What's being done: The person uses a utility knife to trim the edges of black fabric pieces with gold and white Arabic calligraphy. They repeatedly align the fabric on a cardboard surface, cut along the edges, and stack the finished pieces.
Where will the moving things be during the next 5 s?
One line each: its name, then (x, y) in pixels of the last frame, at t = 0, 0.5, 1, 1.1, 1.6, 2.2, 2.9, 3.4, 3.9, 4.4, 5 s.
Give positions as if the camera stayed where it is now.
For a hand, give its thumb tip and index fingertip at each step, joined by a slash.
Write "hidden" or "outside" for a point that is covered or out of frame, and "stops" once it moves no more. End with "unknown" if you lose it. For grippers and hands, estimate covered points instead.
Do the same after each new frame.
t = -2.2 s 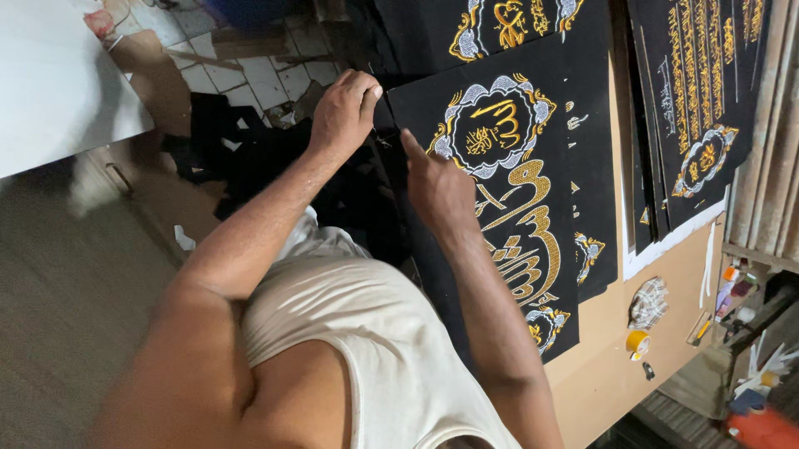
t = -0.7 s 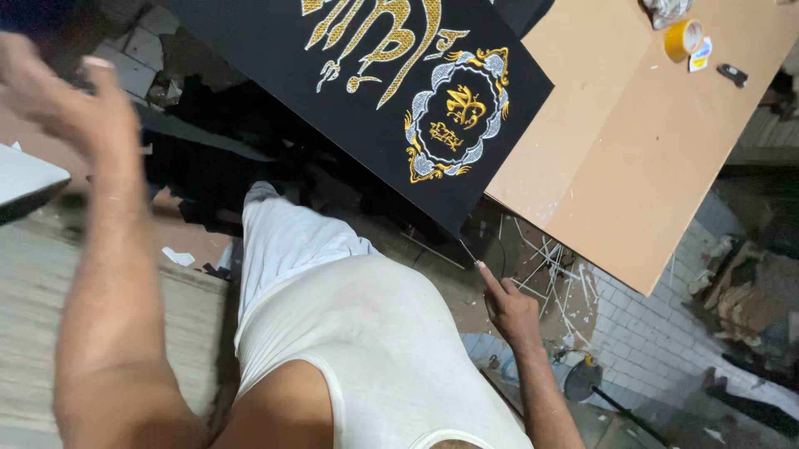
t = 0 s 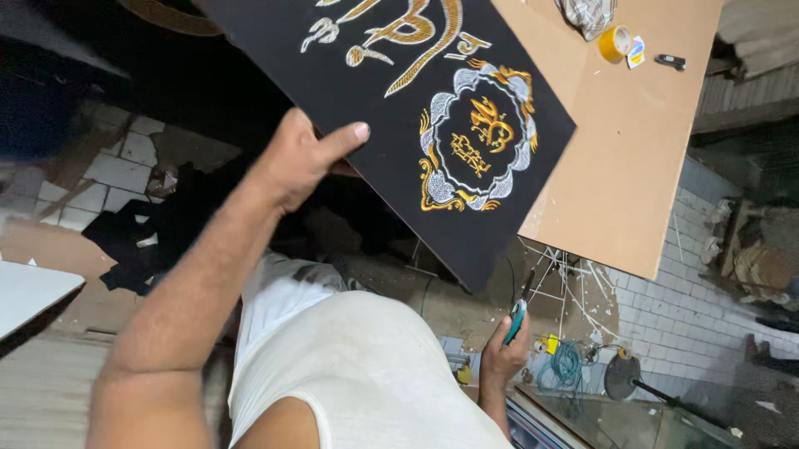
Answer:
teal utility knife: (518, 314) (464, 240) (149, 124) (124, 127) (122, 134) (303, 209) (446, 309) (437, 346) (401, 307) (447, 192) (428, 148)
black panel with large gold calligraphy: (393, 62) (330, 11) outside outside outside outside (322, 21) outside outside stops
left hand: (354, 131)/(354, 108) (139, 135)/(143, 133) (113, 125)/(122, 125) (112, 125)/(119, 126) (96, 124)/(95, 127) (93, 159)/(93, 159) (280, 154)/(279, 151) outside outside outside outside
right hand: (507, 318)/(525, 309) (449, 243)/(467, 230) (182, 148)/(151, 111) (165, 151)/(124, 117) (165, 155)/(126, 129) (333, 223)/(307, 204) (435, 317)/(441, 293) (433, 340)/(436, 333) (393, 306)/(407, 305) (433, 196)/(447, 197) (415, 158)/(427, 160)

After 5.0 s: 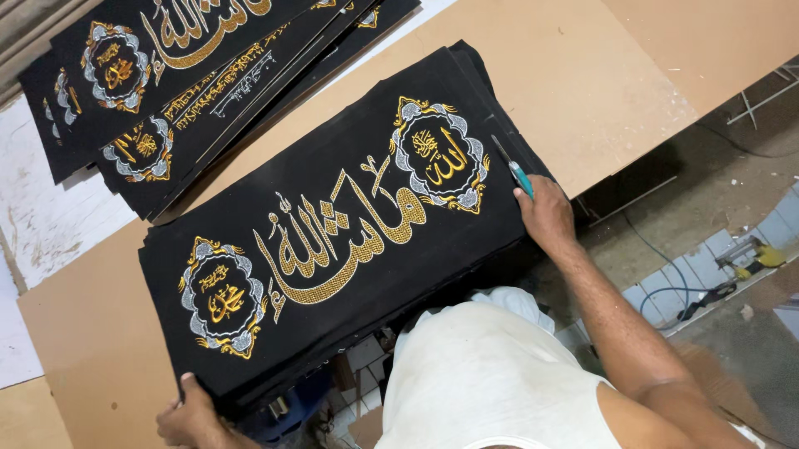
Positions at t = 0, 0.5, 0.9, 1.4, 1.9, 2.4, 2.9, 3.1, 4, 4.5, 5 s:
teal utility knife: (518, 175) (578, 162) (592, 160) (568, 172) (272, 403) (259, 440) (256, 446) (261, 437) (328, 395) (515, 272) (688, 157)
black panel with large gold calligraphy: (337, 231) (374, 234) (384, 239) (381, 245) (380, 244) (370, 242) (373, 225) (376, 219) (398, 203) stops
black fabric strip: hidden hidden hidden hidden hidden hidden hidden hidden (316, 436) (390, 410) (463, 385)
left hand: (184, 378)/(177, 398) (189, 403)/(198, 409) (251, 417)/(262, 406) (255, 417)/(267, 409) (263, 421)/(267, 415) (257, 436)/(258, 436) (257, 442)/(259, 441) outside/(257, 443) outside unknown
right hand: (517, 192)/(527, 182) (569, 175)/(576, 175) (586, 174)/(592, 170) (554, 191)/(564, 183) (301, 397)/(266, 399) (290, 424)/(260, 437) (274, 433)/(257, 439) (272, 425)/(259, 432) (350, 385)/(328, 391) (547, 262)/(517, 270) (721, 162)/(687, 152)

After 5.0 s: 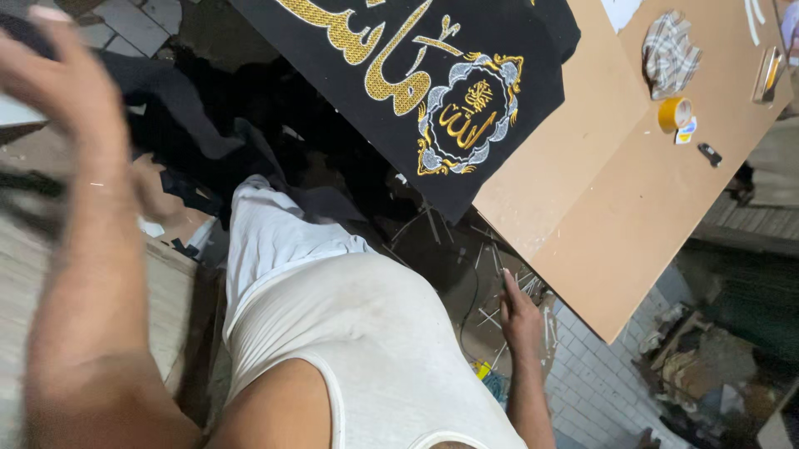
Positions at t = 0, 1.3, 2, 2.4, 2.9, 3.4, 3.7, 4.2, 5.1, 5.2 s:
teal utility knife: (502, 272) (492, 237) outside outside (336, 139) (450, 260) (452, 254) (436, 152) outside outside
black panel with large gold calligraphy: (387, 44) outside outside outside outside outside (412, 11) outside outside outside
left hand: (137, 31)/outside (229, 33)/(232, 31) outside outside (161, 11)/(160, 14) (328, 128)/(320, 115) (392, 166)/(383, 170) (76, 82)/(64, 76) outside outside
right hand: (502, 294)/(507, 269) (478, 243)/(500, 227) (223, 32)/outside (226, 35)/outside (360, 169)/(342, 138) (444, 279)/(455, 253) (445, 264)/(463, 246) (426, 159)/(442, 151) outside outside

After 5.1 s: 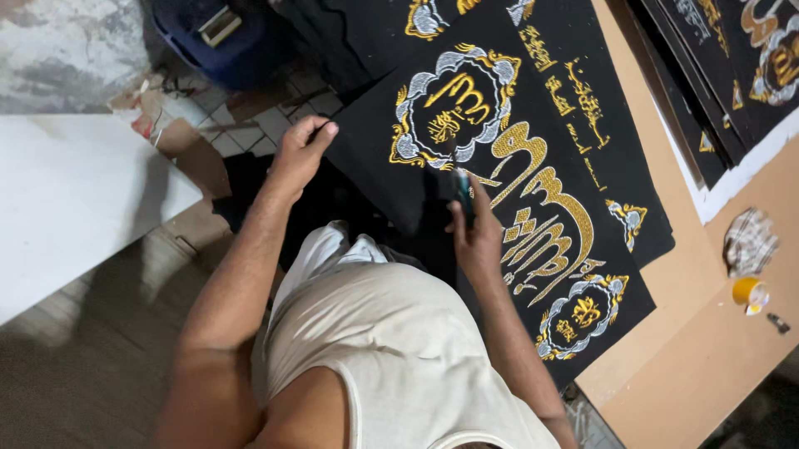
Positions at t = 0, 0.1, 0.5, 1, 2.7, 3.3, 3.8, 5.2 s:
teal utility knife: (462, 185) (425, 172) (343, 131) (325, 118) outside outside (584, 413) (433, 278)
black panel with large gold calligraphy: (524, 212) (524, 209) (505, 205) (505, 208) (527, 273) (611, 290) (592, 227) (592, 234)
left hand: (336, 125)/(335, 130) (335, 124)/(335, 127) (329, 116)/(327, 115) (324, 116)/(324, 116) (369, 249)/(352, 236) (562, 323)/(568, 301) (407, 230)/(403, 221) (396, 226)/(393, 226)
right hand: (454, 208)/(471, 179) (425, 194)/(434, 160) (368, 169)/(352, 136) (351, 145)/(330, 116) outside/(583, 448) outside (574, 417)/(588, 408) (445, 306)/(439, 278)

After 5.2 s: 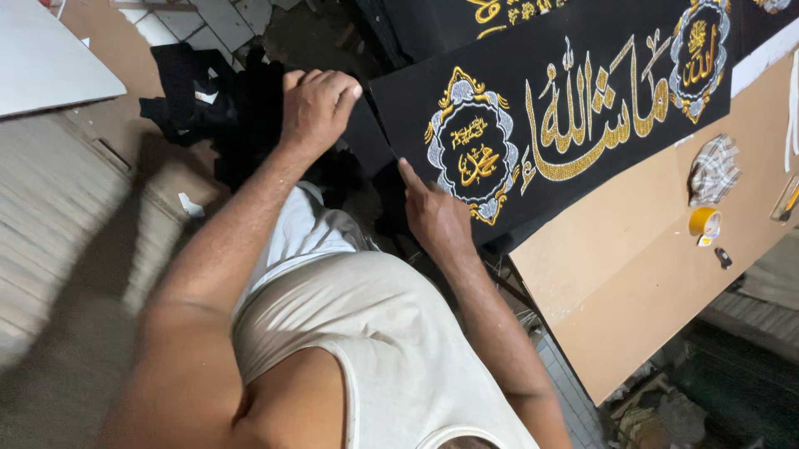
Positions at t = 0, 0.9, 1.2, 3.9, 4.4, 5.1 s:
teal utility knife: (398, 160) (440, 344) (418, 360) (564, 280) outside outside
black panel with large gold calligraphy: (581, 112) (553, 137) (687, 100) hidden outside outside
black panel with rows of gold verses: (499, 17) (499, 17) (499, 17) (452, 103) (504, 101) (514, 103)
left hand: (357, 87)/(353, 89) (459, 178)/(452, 168) (533, 93)/(516, 80) outside outside outside
right hand: (410, 194)/(405, 159) (431, 351)/(447, 337) (407, 356)/(425, 347) (548, 273)/(548, 273) (385, 20)/outside outside

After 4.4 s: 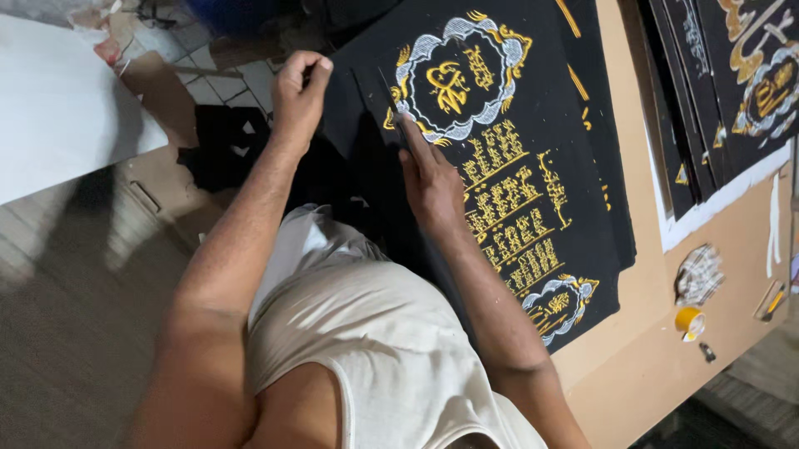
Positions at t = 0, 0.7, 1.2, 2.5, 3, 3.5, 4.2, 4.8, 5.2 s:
teal utility knife: (399, 115) (333, 70) (374, 140) (505, 398) (498, 434) outside (518, 333) (417, 223) (410, 213)
black panel with rows of gold verses: (506, 193) (515, 194) (507, 200) (507, 200) (487, 204) (559, 230) (566, 180) (593, 178) (589, 177)
left hand: (327, 57)/(326, 62) (319, 53)/(314, 53) (287, 58)/(284, 60) unknown
right hand: (403, 154)/(410, 114) (360, 113)/(343, 74) (399, 169)/(381, 138) (515, 426)/(508, 401) outside/(501, 434) outside (505, 351)/(526, 335) (428, 255)/(425, 229) (423, 240)/(417, 214)

